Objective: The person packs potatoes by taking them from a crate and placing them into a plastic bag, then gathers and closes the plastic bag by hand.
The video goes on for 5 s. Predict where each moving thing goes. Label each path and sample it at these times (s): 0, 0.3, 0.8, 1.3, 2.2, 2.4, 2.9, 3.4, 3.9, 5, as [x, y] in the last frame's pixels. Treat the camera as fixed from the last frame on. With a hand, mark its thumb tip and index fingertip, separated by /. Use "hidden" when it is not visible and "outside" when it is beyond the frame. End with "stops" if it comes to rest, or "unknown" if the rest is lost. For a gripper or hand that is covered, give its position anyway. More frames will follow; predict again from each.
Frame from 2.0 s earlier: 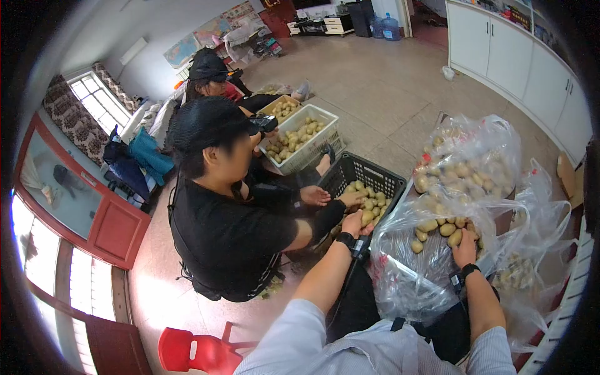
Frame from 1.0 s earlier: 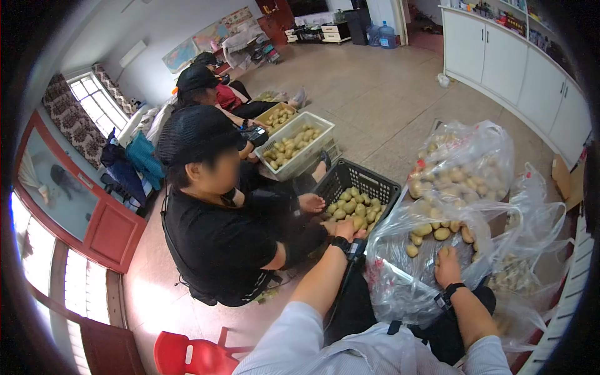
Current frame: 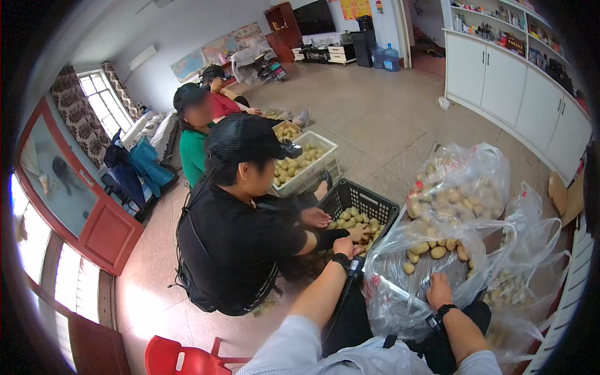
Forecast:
oblong yellow potato: [433, 279] [430, 280] [411, 265] [391, 255] [371, 239] [372, 239] [368, 238] [365, 237] stops
left hand: [356, 249]/[350, 245] [357, 235]/[360, 236] [380, 240]/[379, 244] [395, 243]/[398, 253] [363, 231]/[369, 234] [365, 232]/[370, 235] [366, 236]/[366, 234] [358, 233]/[362, 233] [359, 232]/[362, 233] [361, 241]/[361, 240]
right hand: [432, 289]/[434, 277] [430, 287]/[433, 276] [411, 273]/[413, 261] [397, 253]/[397, 252] [462, 255]/[471, 244] [463, 252]/[472, 243] [466, 252]/[469, 256] [466, 253]/[467, 253] [463, 252]/[466, 253] [449, 264]/[463, 251]

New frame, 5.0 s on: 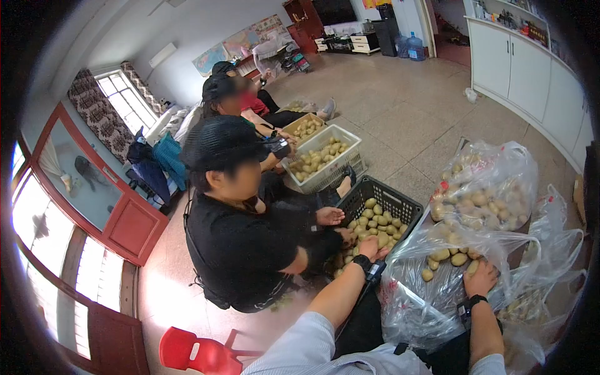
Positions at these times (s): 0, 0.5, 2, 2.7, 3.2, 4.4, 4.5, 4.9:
yellow potato: [472, 267] [460, 276] [447, 296] [429, 278] [418, 269] [381, 245] [380, 243] hidden
left hand: [381, 243]/[381, 241] [376, 238]/[378, 236] [378, 238]/[379, 238] [412, 253]/[412, 255] [415, 256]/[417, 259] [375, 237]/[380, 237] [373, 236]/[377, 236] [370, 245]/[370, 245]
right hand: [469, 274]/[484, 261] [455, 285]/[470, 270] [448, 299]/[449, 288] [420, 279]/[425, 274] [426, 271]/[428, 267] [454, 297]/[454, 291] [454, 295]/[454, 289] [451, 299]/[452, 289]

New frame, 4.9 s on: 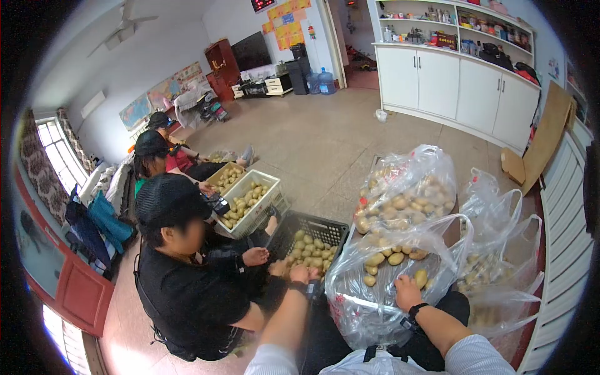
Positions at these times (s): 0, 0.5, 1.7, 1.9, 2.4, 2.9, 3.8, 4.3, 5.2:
yellow potato: [402, 279] [394, 287] [357, 279] [354, 280] [346, 271] [333, 266] [313, 267] hidden hidden
large yellow potato: [421, 278] [421, 278] [421, 278] [421, 278] [414, 274] hidden hidden [403, 285] [393, 280]
left hand: [307, 270]/[307, 270] [317, 262]/[318, 260] [359, 273]/[360, 278] [358, 271]/[356, 277] [345, 260]/[347, 268] [328, 256]/[332, 259] [310, 260]/[316, 261] [311, 274]/[305, 273] [316, 262]/[317, 261]
right hand: [400, 292]/[397, 284] [394, 295]/[393, 284] [357, 282]/[359, 278] [361, 284]/[363, 277] [407, 281]/[416, 266] [408, 287]/[414, 271] [405, 292]/[406, 277] [403, 293]/[404, 277] [391, 287]/[394, 273]

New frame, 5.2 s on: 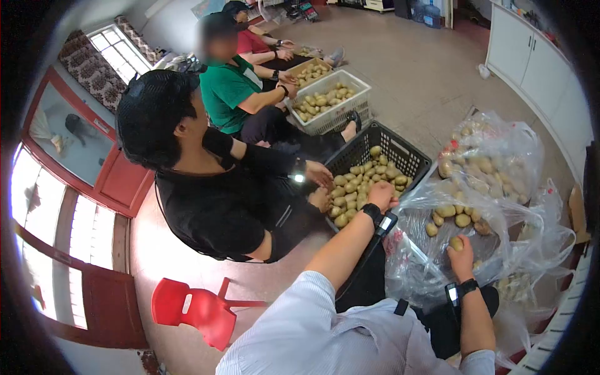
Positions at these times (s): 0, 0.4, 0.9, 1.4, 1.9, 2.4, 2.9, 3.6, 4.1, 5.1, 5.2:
large yellow potato: [456, 243] [435, 236] [425, 222] [422, 217] [414, 198] [398, 190] [393, 191] [378, 194] hidden hidden hidden
small yellow potato: [478, 265] [478, 265] [478, 265] [478, 265] [478, 265] hidden hidden [461, 252] [454, 251] [411, 215] [407, 209]
left hand: [392, 187]/[393, 187] [402, 191]/[402, 193] [420, 201]/[418, 206] [427, 205]/[425, 215] [405, 184]/[407, 193] [388, 179]/[392, 184] [385, 181]/[387, 188] [368, 201]/[369, 198] [378, 198]/[374, 197] [420, 201]/[420, 208] [415, 198]/[414, 205]
right hand: [450, 249]/[459, 236] [429, 239]/[434, 232] [427, 221]/[427, 219] [430, 221]/[429, 217] [436, 244]/[437, 238] [470, 253]/[479, 247] [469, 258]/[476, 254] [459, 255]/[462, 247] [453, 254]/[456, 246] [418, 217]/[419, 207] [428, 224]/[433, 212]

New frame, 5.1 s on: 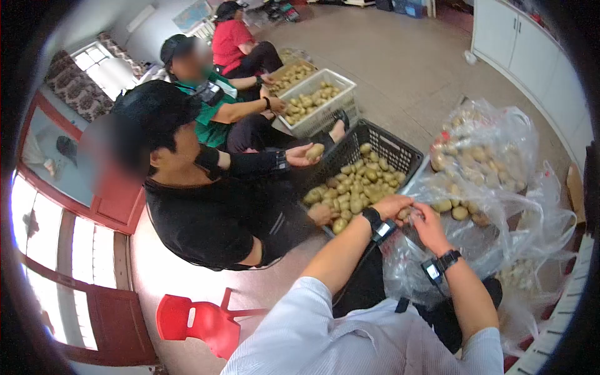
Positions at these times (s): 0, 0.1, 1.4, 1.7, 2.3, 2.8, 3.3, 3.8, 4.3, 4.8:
small yellow potato: [427, 226] [427, 226] [427, 226] [427, 226] [425, 231] [428, 235] [427, 216] [403, 209] [380, 193] [375, 194]
left hand: [413, 199]/[414, 206] [408, 197]/[408, 203] [384, 186]/[384, 189] [383, 185]/[384, 187] [378, 186]/[379, 188] [368, 202]/[365, 200] [396, 190]/[396, 193] [408, 199]/[409, 206] [379, 183]/[380, 185] [375, 200]/[370, 198]
right hand: [412, 217]/[413, 206] [423, 221]/[427, 209] [427, 239]/[433, 217] [427, 240]/[433, 222] [428, 237]/[424, 229] [431, 244]/[429, 232] [428, 217]/[424, 216] [415, 218]/[416, 210] [438, 237]/[439, 222] [439, 241]/[441, 223]

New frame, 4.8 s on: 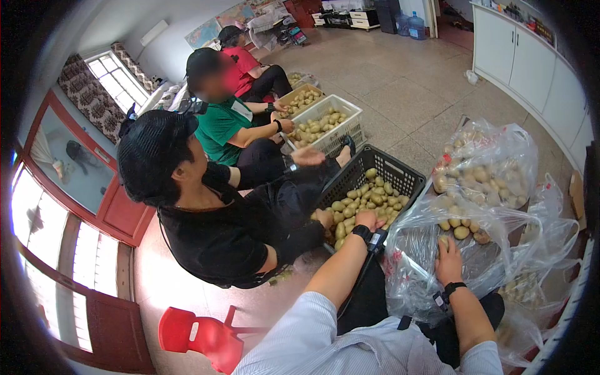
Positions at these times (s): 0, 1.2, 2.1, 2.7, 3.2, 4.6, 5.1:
small yellow potato: hidden [436, 252] [406, 230] [396, 218] [384, 223] hidden hidden
left hand: [379, 223]/[374, 221] [391, 211]/[393, 212] [410, 219]/[410, 226] [393, 208]/[397, 212] [377, 205]/[381, 206] [376, 223]/[367, 222] [376, 222]/[368, 223]
right hand: [441, 260]/[442, 243] [435, 255]/[439, 252] [421, 242]/[427, 233] [442, 256]/[443, 239] [443, 260]/[444, 248] [446, 265]/[445, 253] [446, 264]/[445, 254]

